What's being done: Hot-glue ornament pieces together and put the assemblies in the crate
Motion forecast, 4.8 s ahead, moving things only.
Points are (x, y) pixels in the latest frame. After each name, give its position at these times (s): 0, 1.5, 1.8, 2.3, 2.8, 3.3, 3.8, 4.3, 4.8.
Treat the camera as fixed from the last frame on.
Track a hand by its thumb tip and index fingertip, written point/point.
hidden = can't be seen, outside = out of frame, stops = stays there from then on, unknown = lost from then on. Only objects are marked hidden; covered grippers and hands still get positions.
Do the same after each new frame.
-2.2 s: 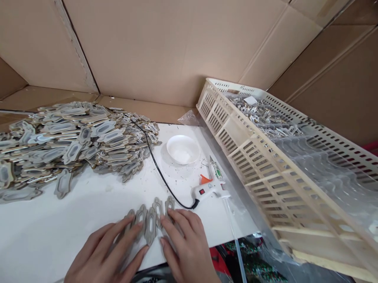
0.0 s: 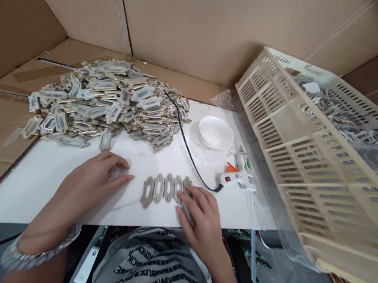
small translucent plastic inserts: (120, 171) (155, 201) (139, 191) (112, 189) (128, 208) (136, 210) (136, 207) hidden hidden
left hand: (132, 170)/(125, 169) (158, 203)/(154, 197) (141, 194)/(133, 188) (114, 190)/(106, 182) (124, 211)/(124, 208) (137, 226)/(153, 217) (136, 223)/(149, 218) (136, 225)/(154, 210) (140, 220)/(164, 207)
right hand: (183, 206)/(178, 195) (159, 195)/(159, 192) (165, 185)/(162, 183) (155, 188)/(149, 186) (150, 189)/(143, 190) (153, 188)/(144, 190) (154, 191)/(149, 198) (159, 189)/(152, 192) (160, 186)/(153, 184)

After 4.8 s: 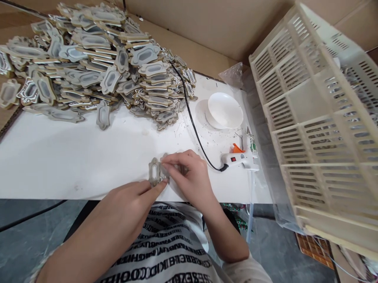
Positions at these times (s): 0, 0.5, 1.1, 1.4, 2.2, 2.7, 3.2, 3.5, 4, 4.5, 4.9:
ornate metal frame piece: (165, 169) (163, 167) (165, 161) stops
small translucent plastic inserts: hidden hidden hidden (164, 188) hidden hidden hidden (184, 190) hidden hidden hidden
left hand: (147, 196)/(170, 184) (148, 195)/(170, 184) (157, 192)/(164, 178) (162, 191)/(158, 184) (154, 184)/(176, 179) (150, 184)/(173, 179) (169, 186)/(180, 177) (179, 194)/(179, 185) (173, 191)/(192, 185) (164, 183)/(184, 180) (166, 183)/(184, 180)
right hand: (165, 164)/(158, 162) (165, 162)/(155, 165) (174, 166)/(167, 162) (167, 188)/(167, 194) (177, 163)/(175, 165) (176, 164)/(173, 161) (192, 179)/(184, 172) (189, 191)/(181, 195) (202, 165)/(197, 168) (191, 163)/(187, 166) (186, 164)/(189, 159)

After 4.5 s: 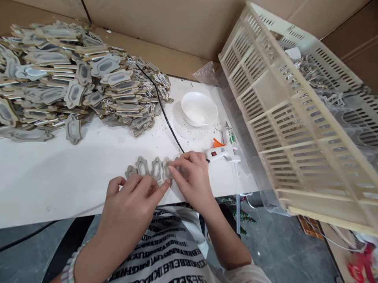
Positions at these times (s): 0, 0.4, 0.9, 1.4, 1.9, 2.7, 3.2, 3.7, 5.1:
white hot glue gun: (226, 149) (226, 149) (226, 149) (226, 149) (226, 149) (226, 149) (226, 149) (228, 147) (263, 130)
small translucent plastic inserts: hidden hidden (169, 192) (184, 176) (188, 172) (193, 167) (206, 188) hidden hidden
left hand: (144, 191)/(165, 184) (145, 190)/(166, 183) (165, 194)/(160, 183) (176, 192)/(178, 191) (176, 186)/(179, 183) (172, 181)/(177, 177) (178, 173)/(179, 169) (212, 157)/(214, 151) (129, 185)/(120, 160)
right hand: (171, 166)/(168, 169) (167, 167)/(169, 162) (171, 194)/(169, 198) (190, 169)/(187, 176) (182, 164)/(179, 169) (200, 165)/(198, 166) (215, 185)/(211, 188) (217, 204)/(215, 205) (237, 144)/(231, 137)

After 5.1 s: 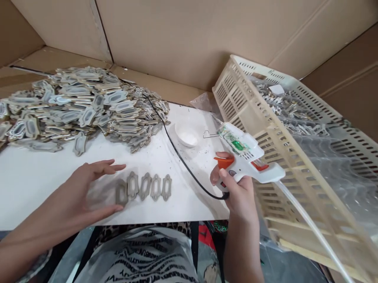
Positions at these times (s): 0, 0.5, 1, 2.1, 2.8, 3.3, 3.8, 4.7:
white hot glue gun: (245, 156) (219, 129) (198, 138) (182, 166) (184, 168) (184, 164) (190, 161) (186, 166)
ornate metal frame piece: (121, 193) (121, 193) (169, 157) (132, 123) (132, 124) (132, 124) (130, 123) (144, 140)
left hand: (119, 198)/(115, 174) (120, 205)/(114, 184) (172, 168)/(163, 148) (135, 123)/(133, 114) (134, 124)/(135, 113) (134, 123)/(135, 112) (133, 122)/(134, 111) (145, 137)/(151, 130)
right hand: (218, 168)/(215, 161) (190, 146)/(192, 137) (173, 157)/(176, 149) (170, 173)/(169, 170) (169, 172)/(169, 172) (169, 170)/(173, 171) (172, 167)/(178, 173) (172, 171)/(180, 173)

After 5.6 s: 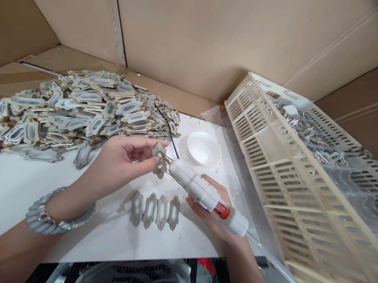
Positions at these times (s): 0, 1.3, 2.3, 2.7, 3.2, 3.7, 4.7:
white hot glue gun: (201, 191) (249, 181) (239, 168) (236, 167) (233, 170) (200, 200) (186, 198)
ornate metal frame piece: (159, 160) (142, 134) (117, 80) hidden hidden hidden hidden
ornate metal frame piece: (136, 208) (136, 208) (136, 208) (136, 208) (139, 202) (149, 150) (145, 157)
left hand: (161, 158)/(166, 148) (141, 133)/(144, 129) (120, 79)/(115, 77) (121, 226)/(147, 193) (134, 200)/(141, 197) (141, 156)/(146, 156) (140, 163)/(142, 166)
right hand: (186, 195)/(195, 201) (215, 179)/(213, 188) (214, 174)/(212, 172) (212, 174)/(210, 175) (211, 177)/(211, 182) (193, 197)/(185, 195) (186, 196)/(178, 195)

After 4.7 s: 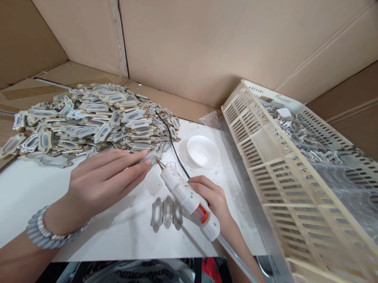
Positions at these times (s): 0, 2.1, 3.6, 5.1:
white hot glue gun: (188, 198) (214, 189) (196, 197) (215, 176)
left hand: (145, 165)/(148, 168) (158, 165)/(149, 149) (152, 169)/(141, 158) (153, 213)/(175, 202)
right hand: (187, 196)/(180, 195) (186, 206)/(189, 195) (183, 200)/(184, 201) (195, 183)/(200, 186)

